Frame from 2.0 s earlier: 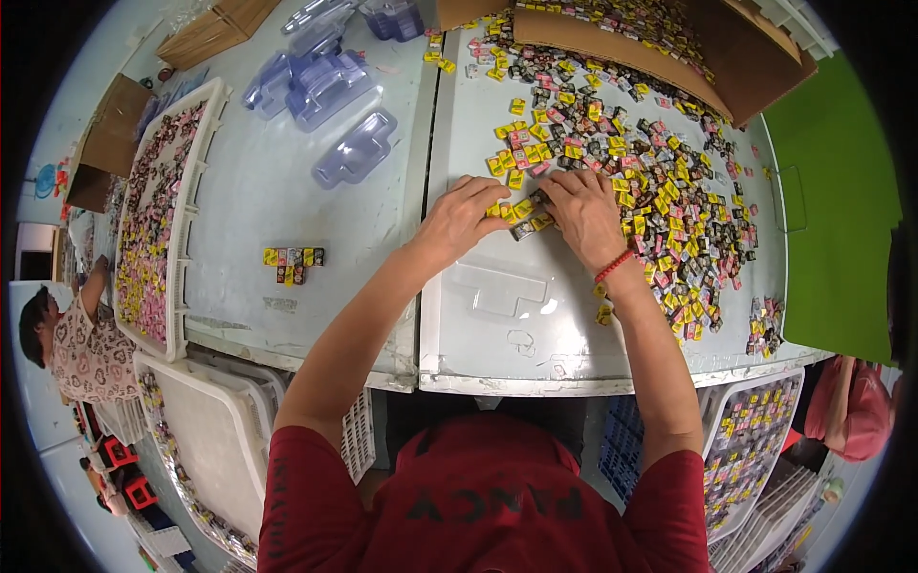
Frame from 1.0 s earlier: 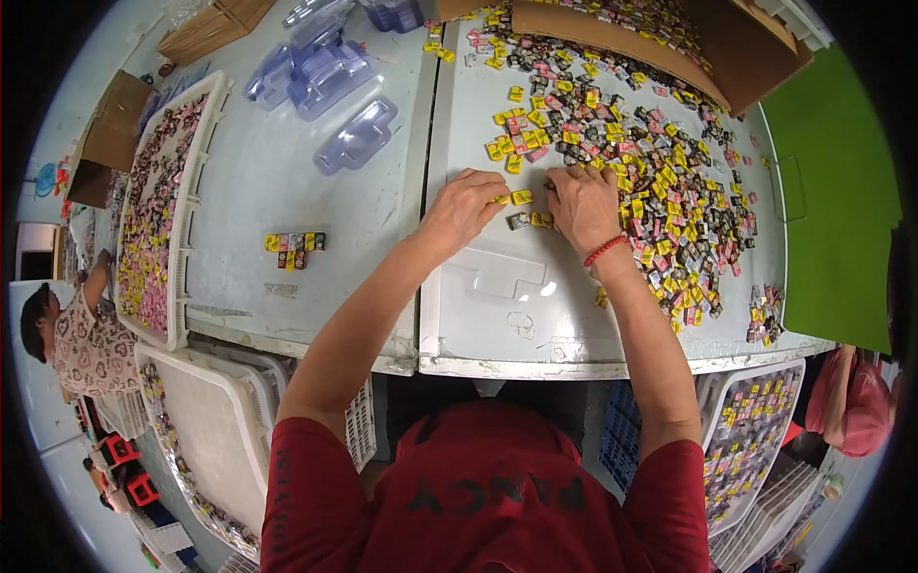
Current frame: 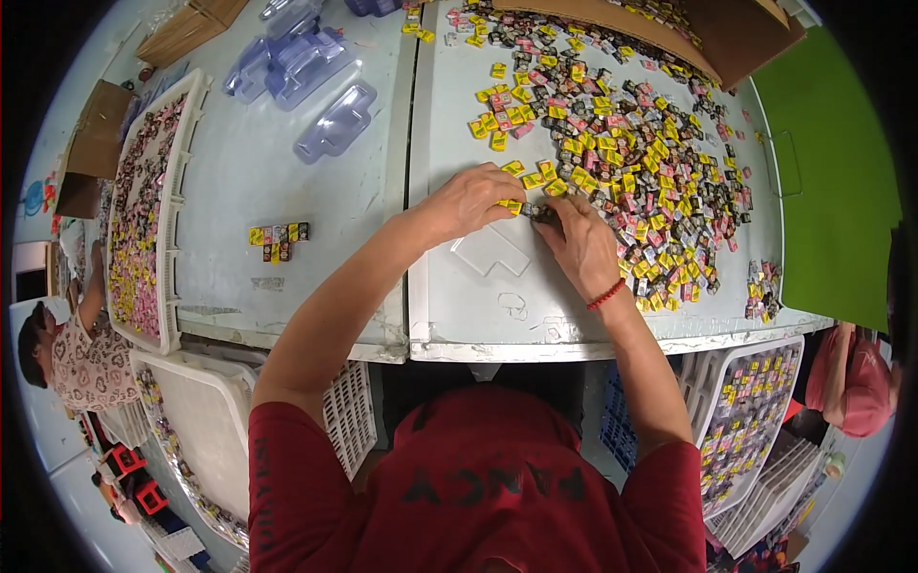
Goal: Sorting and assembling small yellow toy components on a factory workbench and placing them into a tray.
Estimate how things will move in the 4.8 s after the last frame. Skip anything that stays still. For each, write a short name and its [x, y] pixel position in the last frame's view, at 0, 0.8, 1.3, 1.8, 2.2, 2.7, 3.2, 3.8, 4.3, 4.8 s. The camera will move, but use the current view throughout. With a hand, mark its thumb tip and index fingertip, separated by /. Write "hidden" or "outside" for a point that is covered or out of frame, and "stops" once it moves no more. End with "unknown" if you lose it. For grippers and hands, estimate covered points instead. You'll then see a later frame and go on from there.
pair of yellow toy pieces: [509, 206] [524, 207] [531, 215] [517, 208] [479, 240] [470, 223] [467, 259] [459, 260] stops
black toy piece: [541, 212] [545, 207] [554, 218] [539, 217] [495, 246] [490, 237] [484, 254] stops
left hand: [507, 218]/[518, 200] [520, 217]/[534, 196] [528, 226]/[540, 206] [519, 222]/[529, 202] [475, 250]/[486, 234] [474, 244]/[483, 227] [471, 271]/[476, 238] [585, 161]/[595, 128] [587, 169]/[595, 145] [630, 162]/[641, 156]
right hand: [542, 226]/[550, 205] [552, 217]/[552, 186] [562, 231]/[566, 212] [542, 230]/[549, 211] [500, 259]/[506, 242] [497, 254]/[503, 240] [507, 256]/[504, 240] [632, 161]/[642, 143] [659, 194]/[657, 175] [660, 197]/[662, 179]

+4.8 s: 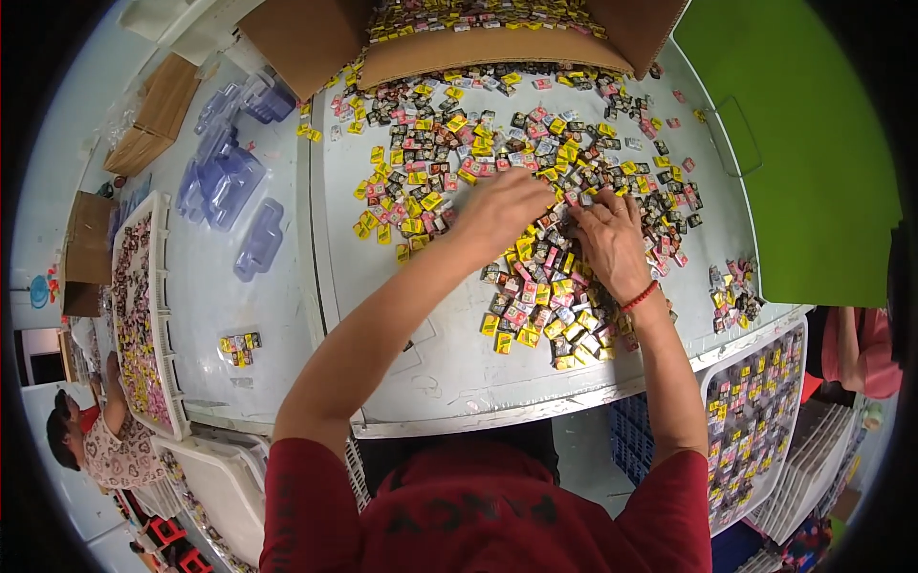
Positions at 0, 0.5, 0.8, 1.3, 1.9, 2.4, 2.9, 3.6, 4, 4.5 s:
brown toy piece: hidden hidden hidden [418, 321] [420, 325] [421, 329] [403, 335] [407, 332] stops
brown toy piece: hidden [571, 215] [552, 260] [446, 303] [441, 313] [433, 322] [415, 332] [416, 329] [421, 331] hidden
left hand: [528, 206]/[539, 195] [550, 176]/[551, 173] [538, 171]/[529, 161] [429, 324]/[416, 311] [427, 327]/[420, 320] [419, 325]/[413, 320] [345, 340]/[339, 323] [385, 346]/[388, 337] [402, 368]/[389, 331] [407, 368]/[388, 324]
right hand: [580, 228]/[577, 208] [575, 231]/[574, 210] [551, 275]/[543, 255] [454, 303]/[448, 284] [445, 310]/[445, 297] [439, 321]/[438, 312] [441, 332]/[429, 314] [429, 338]/[421, 321] [434, 344]/[432, 322] [423, 353]/[422, 327]

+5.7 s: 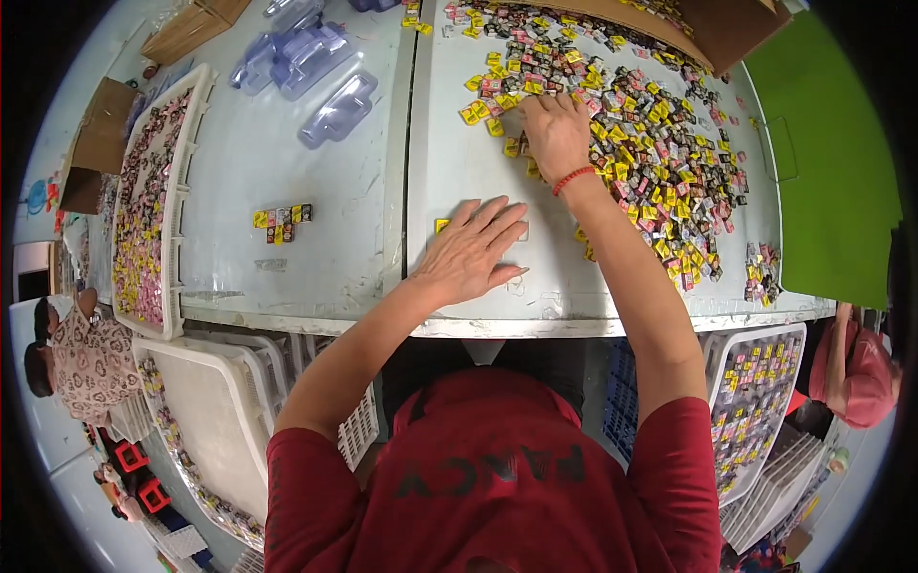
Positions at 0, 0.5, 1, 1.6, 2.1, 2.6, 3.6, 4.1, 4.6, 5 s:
yellow toy piece: hidden [548, 191] [548, 191] [544, 192] [542, 200] [527, 194] hidden hidden hidden [447, 250]
black toy piece: hidden hidden hidden hidden [558, 192] [556, 199] [590, 191] [586, 194] [535, 251] [504, 251]
left hand: [518, 270]/[518, 227] [515, 267]/[518, 210] [510, 268]/[518, 210] [537, 206]/[545, 185] [537, 209]/[541, 193] [523, 203]/[527, 187] [577, 159]/[570, 148] [570, 154]/[569, 141] [473, 263]/[475, 250] [462, 261]/[453, 239]
right hand: [525, 120]/[528, 114] [533, 220]/[533, 212] [527, 229]/[530, 219] [563, 187]/[566, 178] [567, 198]/[567, 184] [559, 207]/[561, 194] [593, 197]/[598, 178] [593, 202]/[598, 183] [538, 261]/[542, 241] [508, 260]/[509, 241]

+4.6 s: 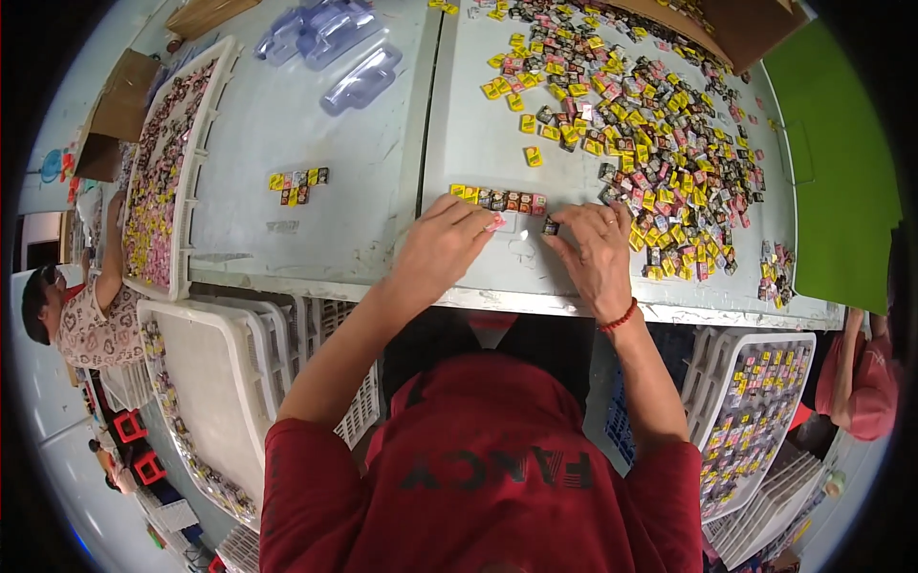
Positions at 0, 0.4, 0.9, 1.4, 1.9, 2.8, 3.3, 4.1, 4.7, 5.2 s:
yellow toy piece: hidden [462, 218] [474, 219] [485, 220] hidden hidden hidden hidden [484, 219] [484, 219]
black toy piece: [551, 226] [519, 225] [513, 223] [513, 223] [512, 222] [511, 221] hidden hidden [497, 219] [497, 219]
pink toy piece: [496, 222] [494, 217] [501, 216] [515, 218] [529, 221] [536, 221] [536, 224] [515, 222] stops
left hand: [488, 233]/[490, 220] [476, 231]/[468, 207] [493, 232]/[493, 215] [484, 227]/[488, 212] [494, 229]/[505, 214] [491, 222]/[490, 210] [514, 243]/[516, 222] [507, 242]/[504, 217] [494, 253]/[487, 194] [452, 214]/[437, 180]
right hand: [553, 238]/[558, 216] [523, 235]/[525, 214] [517, 232]/[517, 218] [505, 218]/[505, 205] [538, 217]/[539, 210] [545, 215]/[542, 205] [548, 217]/[543, 208] [523, 218]/[523, 211] [502, 235]/[513, 193] [548, 211]/[563, 185]

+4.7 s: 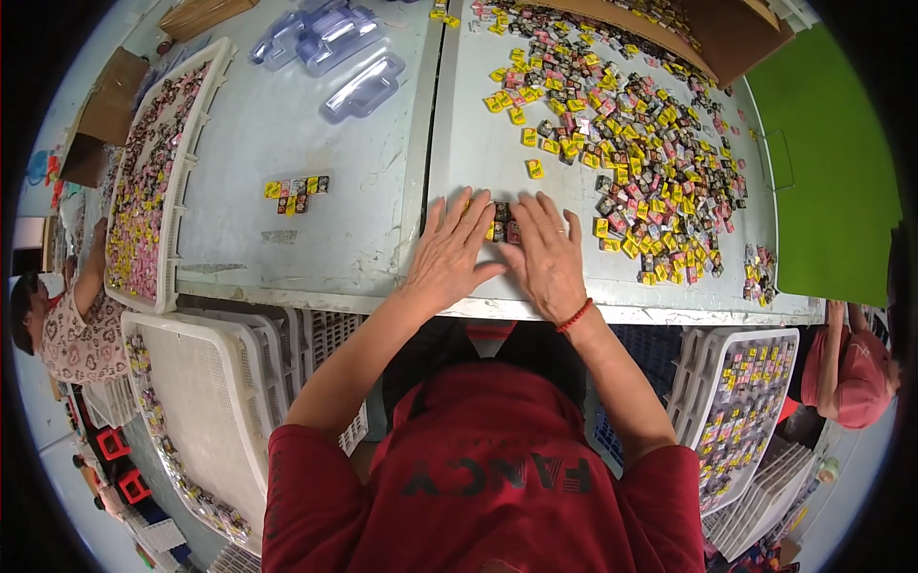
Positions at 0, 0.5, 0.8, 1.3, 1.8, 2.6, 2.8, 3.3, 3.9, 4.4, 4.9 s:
clear plastic blister tray: [501, 219] [501, 219] [497, 218] [357, 192] [303, 191] [289, 195] [293, 188] [338, 162] [354, 162] stops
clear blister tray with colored pieces: [296, 192] [296, 192] [296, 192] [296, 192] [296, 192] [296, 192] [296, 192] [320, 190] stops
pair of yellow toy pieces: [466, 202] [466, 202] [465, 205] [330, 186] [282, 190] [278, 189] [282, 182] [325, 152] [341, 152] stops
black toy piece: [489, 208] [489, 208] [486, 206] [359, 183] [302, 186] [301, 183] hidden hidden hidden hidden hidden
brown toy piece: [502, 210] [502, 210] [498, 210] [369, 183] [310, 183] hidden hidden hidden hidden hidden hidden
brown toy piece: [516, 212] [516, 212] [512, 213] [379, 183] [316, 182] hidden hidden hidden hidden hidden hidden
pair of pink toy pieces: [532, 214] [532, 214] [530, 218] [394, 183] [328, 180] hidden hidden hidden hidden hidden hidden
yellow toy piece: [491, 231] [491, 231] [482, 226] [352, 206] [296, 204] [294, 202] [298, 194] [340, 168] [357, 169] stops
black toy piece: [499, 231] [499, 231] [495, 229] [369, 206] [309, 203] [308, 200] [318, 195] [343, 184] [374, 170] stops
pink toy piece: [512, 232] [512, 232] [509, 232] [378, 207] [316, 202] [313, 202] [322, 197] [348, 185] [381, 172] stops
left hand: [494, 264]/[489, 206] [454, 225]/[439, 192] [450, 199]/[447, 183] [319, 179]/[318, 170] [270, 185]/[268, 182] [264, 203]/[264, 196] [272, 207]/[268, 199] [310, 212]/[305, 185] stops
right hand: [505, 246]/[516, 205] [549, 222]/[563, 197] [547, 217]/[554, 201] [422, 180]/[426, 165] [348, 172]/[352, 162] [317, 220]/[300, 170] [319, 206]/[307, 157] [360, 178]/[359, 137] [382, 181]/[378, 142] stops

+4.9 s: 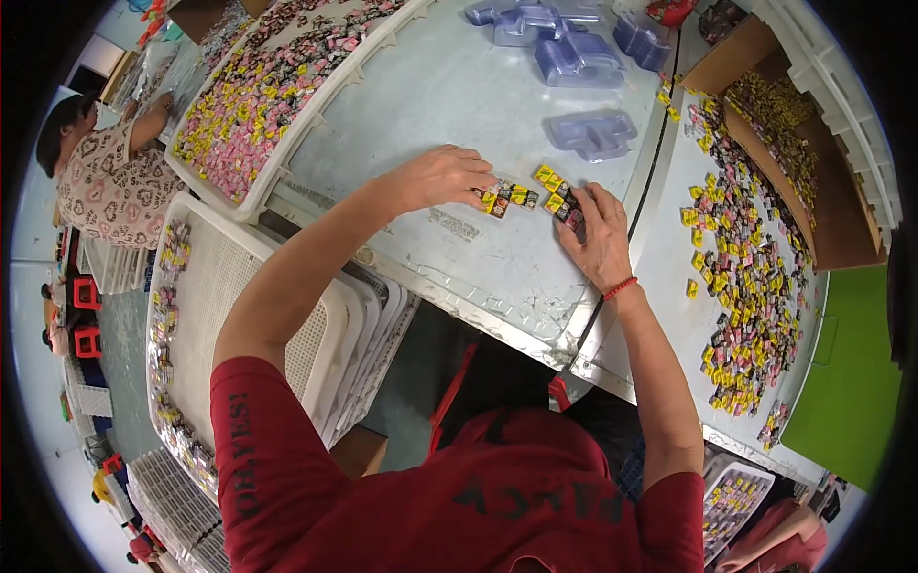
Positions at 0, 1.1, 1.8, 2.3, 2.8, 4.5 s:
left hand: [479, 209]/[493, 184] [481, 202]/[489, 182] [479, 208]/[495, 184] [478, 207]/[499, 183] [477, 205]/[495, 182] [500, 194]/[507, 183]
right hand: [563, 224]/[578, 190] [562, 224]/[576, 190] [563, 224]/[576, 191] [563, 224]/[576, 190] [562, 225]/[576, 190] [545, 192]/[537, 183]

